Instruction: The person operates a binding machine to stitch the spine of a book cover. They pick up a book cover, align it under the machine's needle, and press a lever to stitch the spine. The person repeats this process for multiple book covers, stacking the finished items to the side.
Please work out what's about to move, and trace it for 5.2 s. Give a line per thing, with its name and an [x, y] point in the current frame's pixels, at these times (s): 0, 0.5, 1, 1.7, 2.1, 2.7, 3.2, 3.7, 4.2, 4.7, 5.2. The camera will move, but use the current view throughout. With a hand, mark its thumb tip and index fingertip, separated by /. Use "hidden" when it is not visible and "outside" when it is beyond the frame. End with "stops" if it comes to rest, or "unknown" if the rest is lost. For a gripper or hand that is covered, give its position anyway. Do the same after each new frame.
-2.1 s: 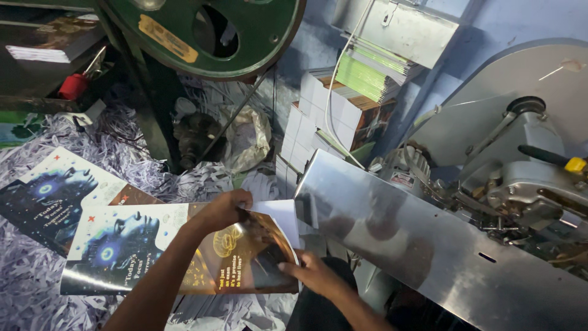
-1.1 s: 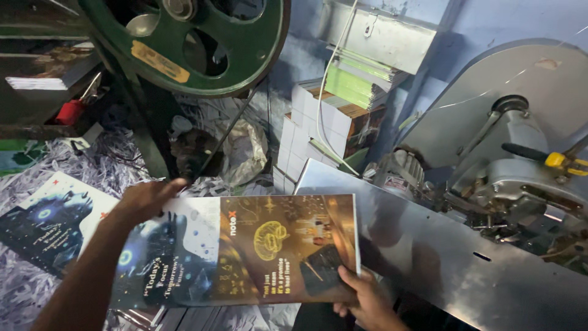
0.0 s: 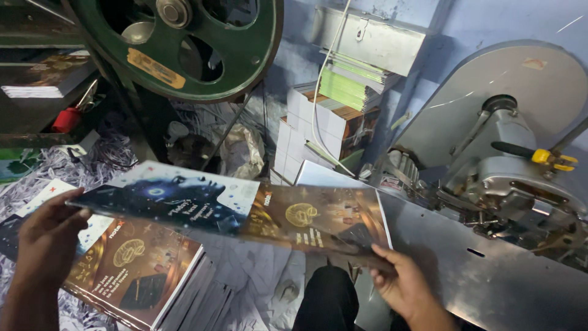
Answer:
long blue and brown booklet: [248, 211] [242, 211] [232, 212] [255, 153] [279, 182] [307, 208] [338, 225] [362, 232] [366, 233] [366, 235] [374, 238]
left hand: [85, 216]/[80, 198] [92, 173]/[86, 158] [81, 157]/[74, 138] [128, 71]/[128, 49] [200, 107]/[202, 98] [234, 146]/[234, 136] [260, 159]/[259, 147] [277, 164]/[275, 153] [282, 166]/[283, 147] [282, 168]/[288, 154] [288, 169]/[291, 155]
right hand: [378, 248]/[377, 253] [398, 223]/[386, 228] [394, 239]/[380, 235] [388, 211]/[380, 205] [393, 218]/[388, 210] [417, 231]/[419, 245] [457, 247]/[460, 257] [490, 259]/[521, 252] [491, 265]/[510, 239] [491, 266]/[508, 243] [499, 268]/[519, 244]

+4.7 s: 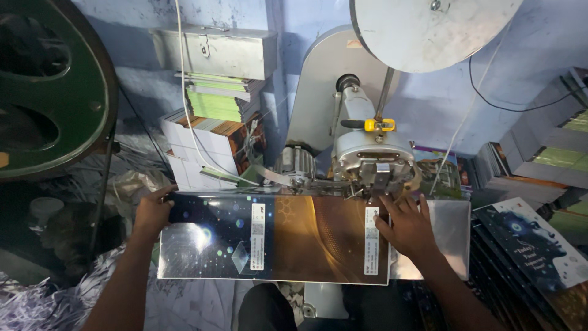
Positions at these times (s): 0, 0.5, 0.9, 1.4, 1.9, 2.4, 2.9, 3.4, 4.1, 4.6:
long blue and brown booklet: [274, 237] [281, 237] [295, 236] [310, 237] [320, 237] [336, 239] [344, 238] [361, 240] [380, 241] [394, 241]
left hand: [173, 204]/[175, 187] [178, 203]/[176, 188] [192, 203]/[191, 187] [208, 205]/[206, 189] [216, 205]/[215, 189] [230, 208]/[230, 190] [239, 209]/[236, 189] [252, 212]/[251, 207] [271, 214]/[273, 213] [286, 218]/[287, 211]
right hand: [377, 220]/[384, 195] [383, 219]/[390, 193] [398, 218]/[406, 192] [411, 219]/[418, 193] [404, 223]/[416, 195] [388, 219]/[397, 201] [396, 219]/[404, 198] [370, 219]/[378, 194] [393, 219]/[401, 198] [360, 218]/[375, 189]

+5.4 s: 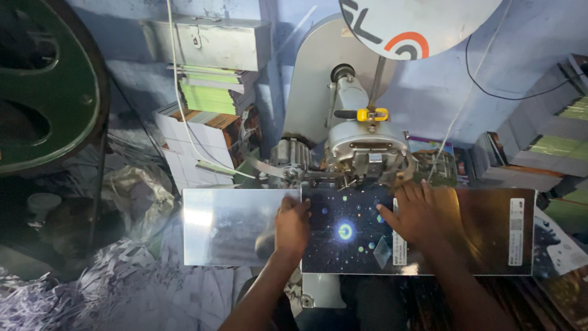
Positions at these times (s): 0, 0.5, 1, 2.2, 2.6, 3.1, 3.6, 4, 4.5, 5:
long blue and brown booklet: [415, 231] [423, 230] [439, 231] [466, 230] [478, 232] [528, 244] outside outside outside outside
left hand: [308, 210]/[309, 204] [311, 209]/[314, 202] [322, 219]/[330, 203] [339, 225]/[348, 203] [348, 225]/[358, 201] [352, 233]/[360, 203] [354, 235]/[361, 204] stops
right hand: [379, 207]/[397, 185] [369, 203]/[384, 178] [366, 205]/[379, 182] [422, 217]/[421, 180] [457, 218]/[443, 183] [511, 226]/[514, 211] outside outside [559, 283]/[556, 262] [500, 246]/[501, 226]

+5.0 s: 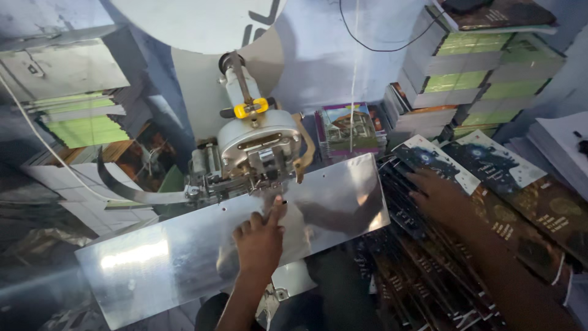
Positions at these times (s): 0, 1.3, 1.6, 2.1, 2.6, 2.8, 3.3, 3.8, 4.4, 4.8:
left hand: [282, 232]/[278, 201] [222, 244]/[213, 242] [184, 255]/[175, 254] [123, 297]/[116, 291] outside outside outside outside outside outside
right hand: [413, 195]/[411, 175] [241, 238]/[227, 223] [201, 238]/[179, 222] [168, 240]/[173, 210] [167, 239]/[172, 210] [167, 240]/[171, 211] [170, 239]/[175, 209] [173, 238]/[175, 207] [169, 239]/[167, 208] outside/[104, 310]

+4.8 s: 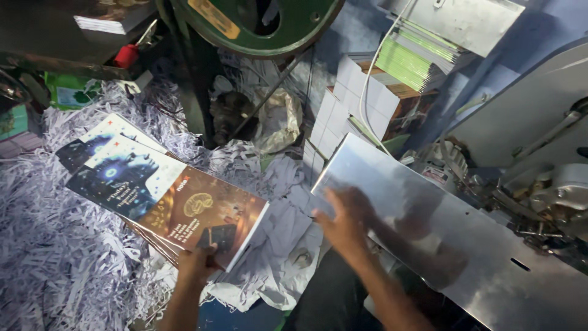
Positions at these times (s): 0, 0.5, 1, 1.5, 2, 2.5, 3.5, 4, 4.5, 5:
long blue and brown booklet: [164, 198] [179, 205] [196, 209] [202, 209] [204, 210] [205, 210] [217, 207] [253, 200] [301, 181] [305, 174]
left hand: [212, 246]/[211, 242] [240, 251]/[238, 247] [249, 220]/[246, 209] [274, 196]/[278, 189] [272, 199]/[269, 194] [271, 204]/[268, 193] [276, 193]/[272, 174] [234, 154]/[219, 153] [153, 138]/[181, 150] [156, 159]/[152, 137]
right hand: [316, 212]/[328, 190] [260, 239]/[260, 238] [283, 238]/[282, 230] [289, 238]/[289, 227] [289, 239]/[290, 229] [287, 249]/[293, 226] [307, 244]/[300, 251] [373, 248]/[363, 258] [422, 256]/[413, 256] [436, 243]/[431, 244]

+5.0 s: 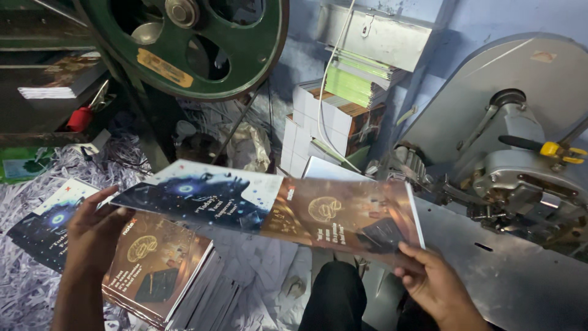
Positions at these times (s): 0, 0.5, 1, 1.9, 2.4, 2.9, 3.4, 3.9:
long blue and brown booklet: [271, 204] [261, 228] [258, 229] [258, 171] [282, 180] [310, 198] [343, 220] [368, 230]
left hand: [121, 215]/[116, 192] [122, 197]/[118, 179] [122, 187]/[117, 168] [151, 106]/[148, 91] [204, 116]/[205, 106] [238, 139]/[244, 130] [266, 157]/[271, 147] [284, 165]/[290, 156]
right hand: [407, 246]/[403, 248] [439, 227]/[397, 239] [420, 236]/[404, 244] [389, 211]/[374, 199] [394, 207]/[387, 209] [418, 222]/[422, 234] [465, 242]/[465, 257] [500, 257]/[538, 234]

